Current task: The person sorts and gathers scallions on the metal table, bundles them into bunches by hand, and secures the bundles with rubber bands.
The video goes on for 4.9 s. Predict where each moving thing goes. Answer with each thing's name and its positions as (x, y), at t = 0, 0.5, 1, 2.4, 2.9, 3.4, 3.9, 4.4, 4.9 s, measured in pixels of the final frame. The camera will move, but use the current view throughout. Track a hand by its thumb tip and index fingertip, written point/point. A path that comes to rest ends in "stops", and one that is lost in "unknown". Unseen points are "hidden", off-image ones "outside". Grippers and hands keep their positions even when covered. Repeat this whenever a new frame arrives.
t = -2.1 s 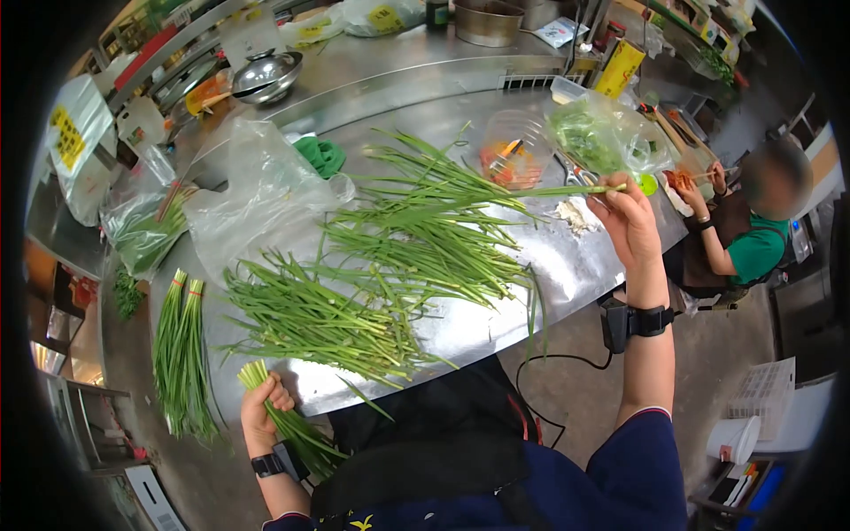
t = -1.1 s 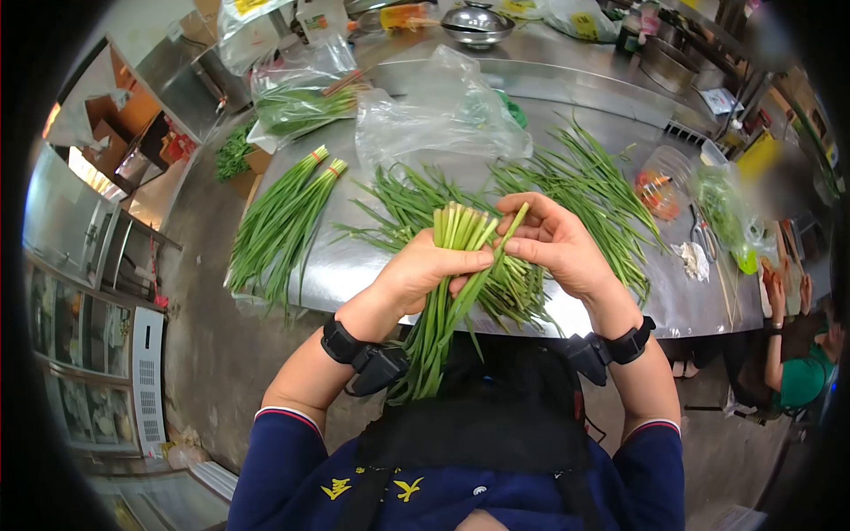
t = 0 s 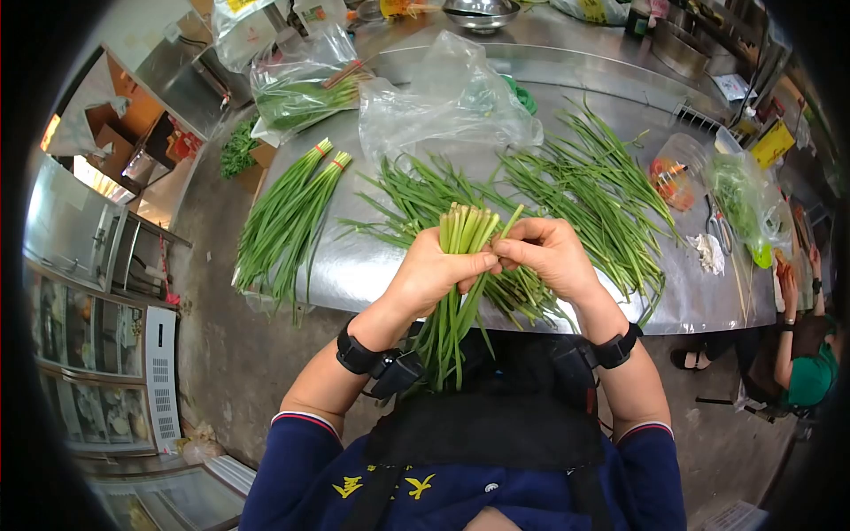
untied bunch of scallions: (454, 289) (449, 296) (451, 294) (444, 298) (431, 282) (423, 291) (412, 263) (389, 263) (378, 255)
single scallion stalk: (478, 285) (475, 287) (481, 285) (469, 292) (473, 281) (457, 278) (448, 258) (418, 238) (420, 230)
left hand: (495, 253)/(494, 245) (489, 253)/(487, 249) (495, 247)/(493, 244) (487, 253)/(483, 249) (443, 204)/(450, 202) (437, 200)/(442, 200) (398, 175)/(406, 172) (361, 171)/(371, 160) (338, 167)/(348, 157)
right hand: (501, 241)/(496, 244) (506, 235)/(502, 245) (508, 238)/(508, 207) (522, 192)/(519, 170) (463, 241)/(468, 215) (457, 235)/(464, 248) (468, 252)/(475, 272) (552, 235)/(543, 236) (493, 291)/(503, 304)

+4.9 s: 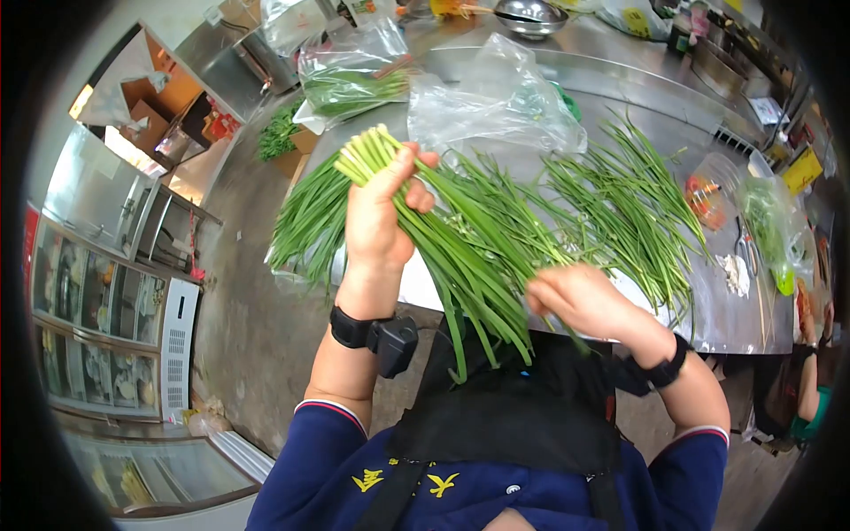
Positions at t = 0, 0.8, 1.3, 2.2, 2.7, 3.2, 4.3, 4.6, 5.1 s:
untied bunch of scallions: (432, 239) (489, 263) (424, 252) (481, 279) (525, 263) (531, 259) (454, 289) (461, 292) (513, 275)
single scallion stalk: hidden hidden hidden hidden hidden (677, 240) (654, 167) hidden hidden
left hand: (401, 149)/(410, 142) (484, 186)/(497, 178) (311, 160)/(326, 152) (492, 235)/(482, 232) (533, 218)/(527, 223) (545, 216)/(535, 218) (475, 224)/(464, 217) (469, 228)/(457, 226) (526, 220)/(514, 221)
right hand: (537, 286)/(544, 300) (513, 236)/(523, 222) (527, 290)/(519, 291) (698, 253)/(688, 259) (685, 288)/(687, 281) (710, 267)/(708, 262) (737, 186)/(726, 181) (716, 261)/(719, 251) (704, 276)/(703, 272)

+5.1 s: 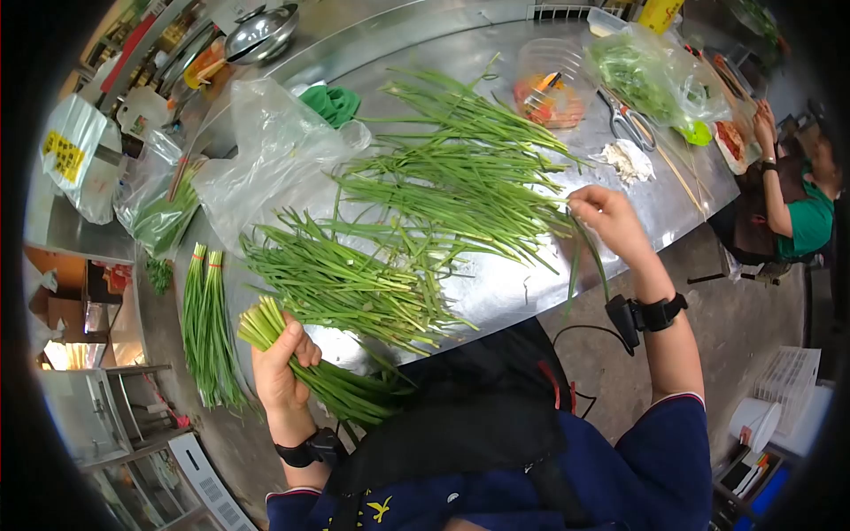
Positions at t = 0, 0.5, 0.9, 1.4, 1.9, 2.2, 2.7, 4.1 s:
untied bunch of scallions: (315, 376) (309, 381) (313, 374) (317, 363) (313, 365) (314, 366) (326, 359) (323, 363)
single scallion stalk: (511, 192) (588, 118) hidden hidden hidden hidden hidden hidden
left hand: (292, 319)/(290, 318) (284, 325)/(282, 324) (289, 317)/(288, 320) (296, 308)/(296, 308) (292, 310)/(293, 312) (296, 313)/(296, 311) (306, 302)/(306, 303) (302, 307)/(302, 307)
right hand: (574, 205)/(571, 198) (678, 127)/(664, 116) (557, 117)/(553, 114) (503, 243)/(503, 238) (507, 242)/(510, 231) (512, 252)/(519, 241) (477, 272)/(475, 260) (512, 229)/(506, 230)

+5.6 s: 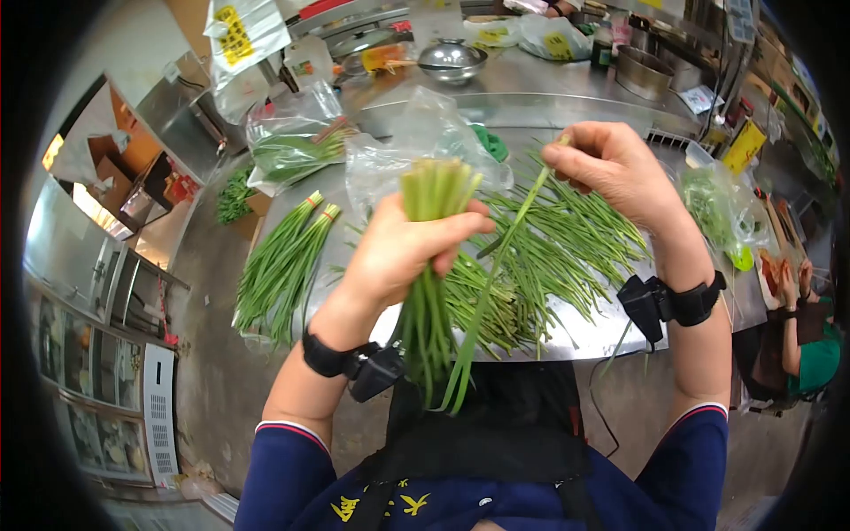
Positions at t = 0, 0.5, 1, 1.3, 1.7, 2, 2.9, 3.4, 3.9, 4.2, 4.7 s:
untied bunch of scallions: (429, 281) (445, 306) (442, 309) (453, 314) (439, 333) (442, 321) (439, 316) (439, 324) (438, 326) (425, 321) (444, 313)
single scallion stalk: (498, 259) (468, 286) (472, 283) (484, 283) (474, 297) (476, 290) (469, 284) (471, 295) (467, 298) (453, 290) (466, 290)
left hand: (474, 215)/(476, 209) (488, 246)/(487, 240) (491, 267)/(481, 263) (506, 273)/(494, 264) (494, 287)/(483, 282) (492, 286)/(481, 280) (483, 278)/(471, 272) (484, 294)/(476, 285) (482, 290)/(479, 279) (467, 285)/(456, 279) (475, 267)/(479, 255)
right hand: (551, 151)/(560, 170) (500, 232)/(494, 200) (612, 182)/(611, 171) (517, 256)/(514, 253) (518, 260)/(518, 273) (601, 203)/(586, 216) (556, 228)/(547, 224) (518, 254)/(514, 229) (486, 278)/(491, 240) (558, 199)/(560, 183) (486, 252)/(487, 213)

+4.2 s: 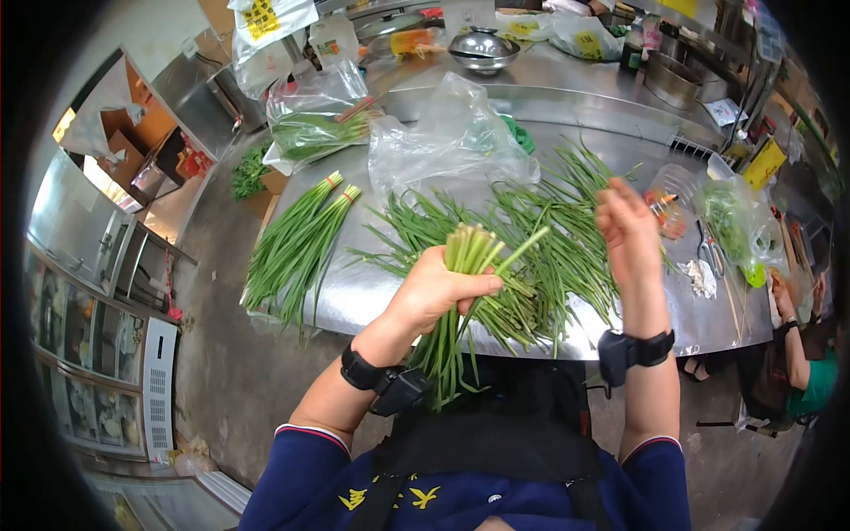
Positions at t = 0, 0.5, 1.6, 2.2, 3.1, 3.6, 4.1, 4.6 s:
untied bunch of scallions: (454, 312) (477, 305) (391, 268) (450, 292) (525, 318) (548, 328) (576, 336) (585, 359)
left hand: (501, 278)/(489, 271) (515, 259)/(517, 248) (351, 173)/(367, 181) (429, 168)/(459, 189) (582, 278)/(578, 277) (614, 296)/(604, 295) (602, 336)/(622, 284) (610, 318)/(610, 325)
right hand: (596, 198)/(596, 182) (527, 245)/(528, 205) (538, 310)/(543, 335) (636, 222)/(614, 189) (640, 182)/(564, 155) (627, 249)/(583, 151) (591, 261)/(547, 215) (583, 275)/(547, 278)

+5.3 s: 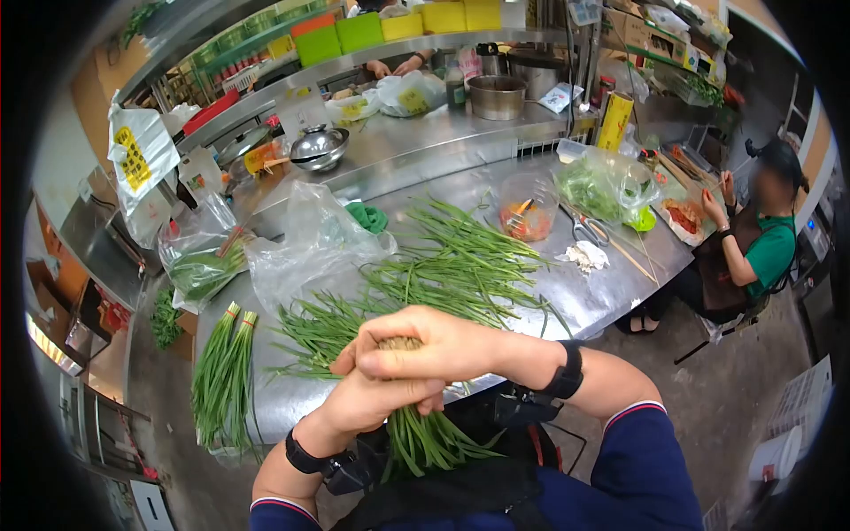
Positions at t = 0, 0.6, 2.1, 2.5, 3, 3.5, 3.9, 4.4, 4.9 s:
untied bunch of scallions: (414, 409) (384, 405) (374, 384) (378, 381) (373, 370) (376, 377) (377, 381) (324, 369) (244, 388)
left hand: (441, 378)/(436, 384) (427, 373)/(429, 379) (390, 338)/(400, 337) (403, 346)/(410, 345) (386, 333)/(397, 330) (386, 329)/(398, 338) (373, 314)/(390, 329) (247, 276)/(269, 290) (135, 290)/(144, 303)
right hand: (365, 356)/(356, 364) (363, 315)/(333, 327) (387, 319)/(380, 302) (399, 323)/(396, 309) (396, 299)/(388, 283) (389, 312)/(382, 306) (353, 299)/(337, 307) (327, 310)/(305, 356) (309, 442)/(300, 436)

